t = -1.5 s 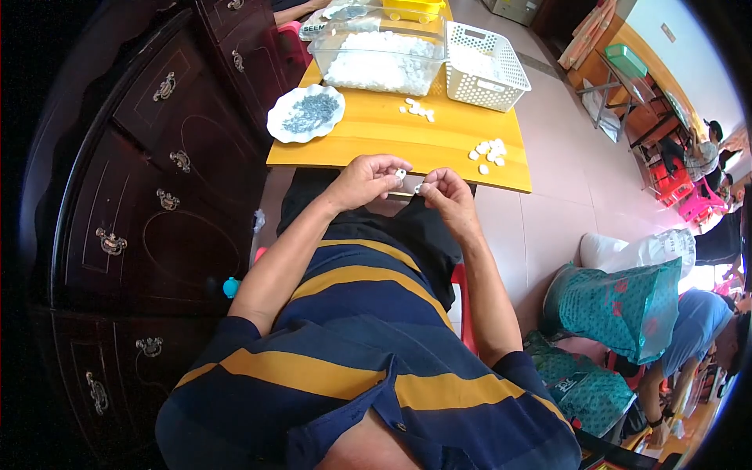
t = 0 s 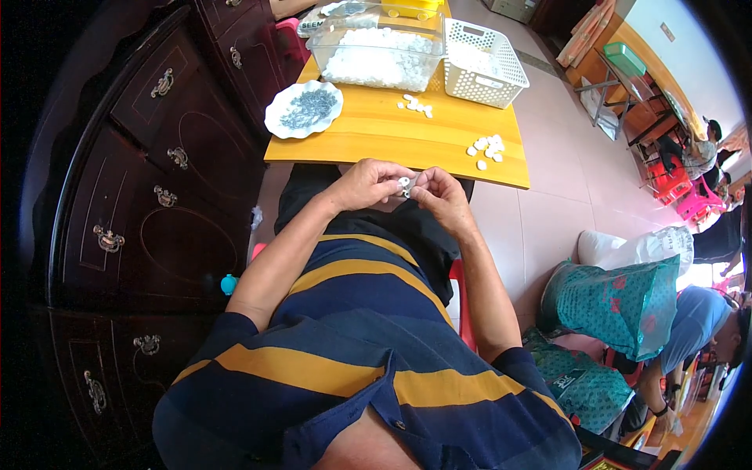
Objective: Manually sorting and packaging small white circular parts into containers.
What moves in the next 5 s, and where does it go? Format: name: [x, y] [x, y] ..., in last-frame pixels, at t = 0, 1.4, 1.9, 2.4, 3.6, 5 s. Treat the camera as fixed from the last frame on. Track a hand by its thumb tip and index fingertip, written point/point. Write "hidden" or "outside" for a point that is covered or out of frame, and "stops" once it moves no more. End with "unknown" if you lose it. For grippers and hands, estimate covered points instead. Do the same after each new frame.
white two-hole plastic shell: [404, 182] [405, 183] [402, 179] [406, 184] [503, 163] hidden
left hand: [404, 184]/[415, 179] [405, 188]/[417, 182] [410, 189]/[404, 175] [410, 190]/[406, 180] [421, 177]/[428, 167] [277, 108]/[278, 106]
right hand: [415, 191]/[418, 188] [410, 185]/[417, 183] [409, 176]/[419, 174] [415, 176]/[421, 177] [505, 169]/[507, 170] [485, 152]/[488, 151]

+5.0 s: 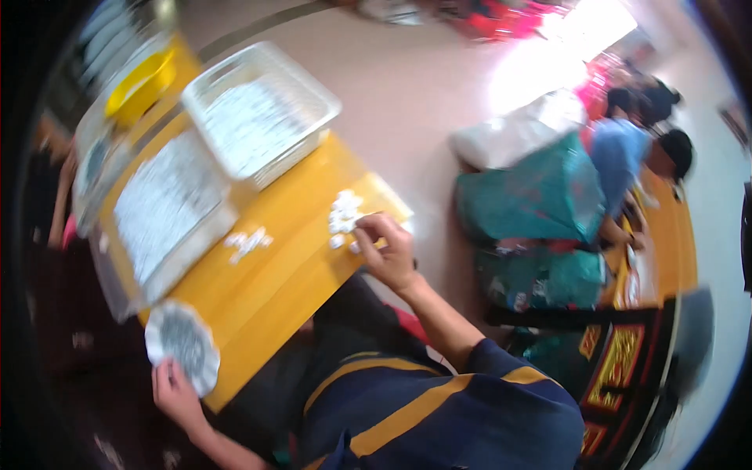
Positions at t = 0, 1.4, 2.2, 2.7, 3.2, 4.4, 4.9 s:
white two-hole plastic shell: hidden [258, 239] [250, 269] [246, 290] [246, 290] hidden hidden
left hand: [171, 364]/[168, 359] [198, 336]/[193, 334] [198, 335]/[194, 332] [191, 335]/[188, 331] [233, 300]/[231, 296] [254, 298]/[250, 298] [268, 298]/[266, 297]
right hand: [359, 231]/[361, 228] [284, 264]/[282, 225] [272, 294]/[258, 256] [281, 277]/[274, 236] [310, 250]/[308, 222] [284, 256]/[280, 218] [294, 243]/[293, 212]

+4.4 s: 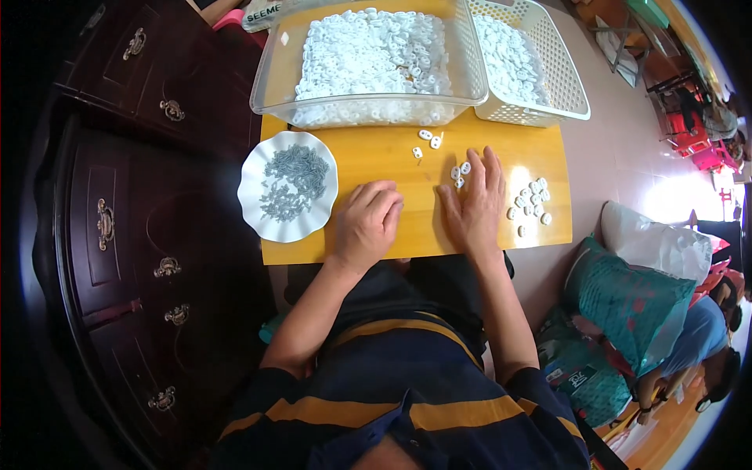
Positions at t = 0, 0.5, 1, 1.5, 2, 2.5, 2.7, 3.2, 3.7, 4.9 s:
white two-hole plastic shell: [465, 168] [465, 168] [465, 168] [465, 168] [465, 168] [465, 168] [465, 168] [460, 168] hidden [475, 191]
small white plastic insert: [459, 183] [459, 183] [459, 183] [459, 183] [459, 183] [459, 183] [459, 183] [459, 183] [459, 183] [440, 233]
left hand: [397, 200]/[396, 198] [410, 211]/[409, 208] [417, 211]/[420, 207] [417, 233]/[418, 231] [423, 238]/[427, 234] [422, 245]/[423, 241] [421, 247]/[423, 243] [418, 246]/[421, 245] [418, 239]/[417, 240] [430, 236]/[428, 233]
right hand: [448, 186]/[474, 153] [468, 183]/[490, 158] [473, 200]/[487, 176] [475, 200]/[487, 177] [479, 199]/[492, 178] [479, 197]/[490, 177] [483, 181]/[484, 167] [472, 169]/[472, 161] [479, 185]/[483, 183] [446, 238]/[446, 231]

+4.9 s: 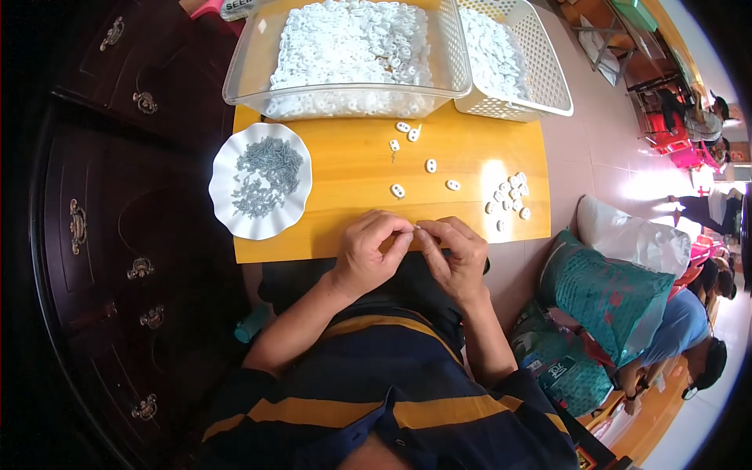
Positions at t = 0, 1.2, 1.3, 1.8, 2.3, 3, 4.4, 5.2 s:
white two-hole plastic shell: [452, 184] [452, 184] [452, 184] [452, 184] [452, 184] hidden [428, 216] [437, 219]
small white plastic insert: [417, 228] [407, 230] [406, 230] [407, 229] [415, 232] [471, 229] [438, 221] hidden
left hand: [408, 231]/[405, 228] [395, 229]/[397, 224] [395, 229]/[397, 225] [396, 229]/[397, 227] [409, 231]/[409, 229] [447, 188]/[448, 181] [421, 215]/[431, 207] [438, 229]/[447, 206]
right hand: [424, 233]/[424, 227] [414, 230]/[413, 223] [412, 231]/[411, 224] [411, 233]/[412, 226] [418, 236]/[420, 230] [476, 231]/[474, 222] [443, 224]/[443, 216] [441, 221]/[433, 217]

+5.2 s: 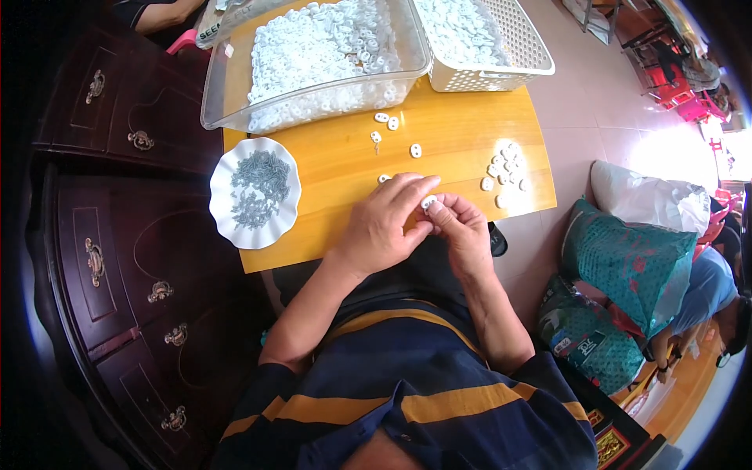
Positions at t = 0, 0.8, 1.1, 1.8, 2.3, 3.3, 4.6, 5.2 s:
small white plastic insert: [376, 136] [376, 136] [376, 136] [376, 136] [376, 136] [372, 133] [383, 199] [384, 197]
left hand: [429, 213]/[433, 188] [430, 211]/[433, 193] [436, 220]/[437, 204] [386, 204]/[386, 195] [393, 190]/[390, 187] [374, 210]/[371, 207] [376, 200]/[373, 186] [377, 198]/[372, 183]
right hand: [434, 204]/[426, 202] [439, 201]/[425, 208] [444, 209]/[432, 215] [511, 183]/[513, 190] [506, 173]/[510, 177] [382, 136]/[377, 130] [393, 198]/[394, 193] [392, 199]/[392, 193]

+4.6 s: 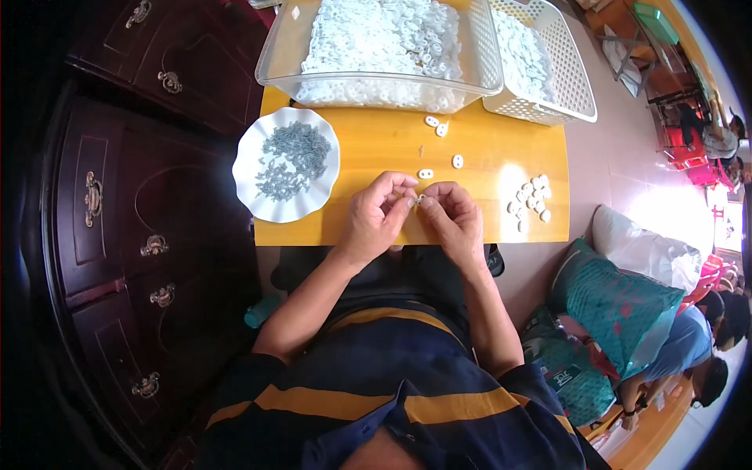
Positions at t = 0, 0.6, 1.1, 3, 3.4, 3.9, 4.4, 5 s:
white two-hole plastic shell: [425, 174] [425, 174] [425, 174] [424, 185] [420, 191] stops
small white plastic insert: [419, 200] [420, 198] [420, 199] [448, 194] [444, 197] [437, 202] stops
left hand: [410, 199]/[411, 185] [412, 198]/[411, 182] [412, 196]/[410, 184] [423, 190]/[427, 181] [421, 198]/[426, 186] [422, 204]/[425, 186] stops
right hand: [427, 201]/[427, 196] [424, 201]/[425, 196] [423, 202]/[423, 198] [450, 195]/[450, 188] unknown

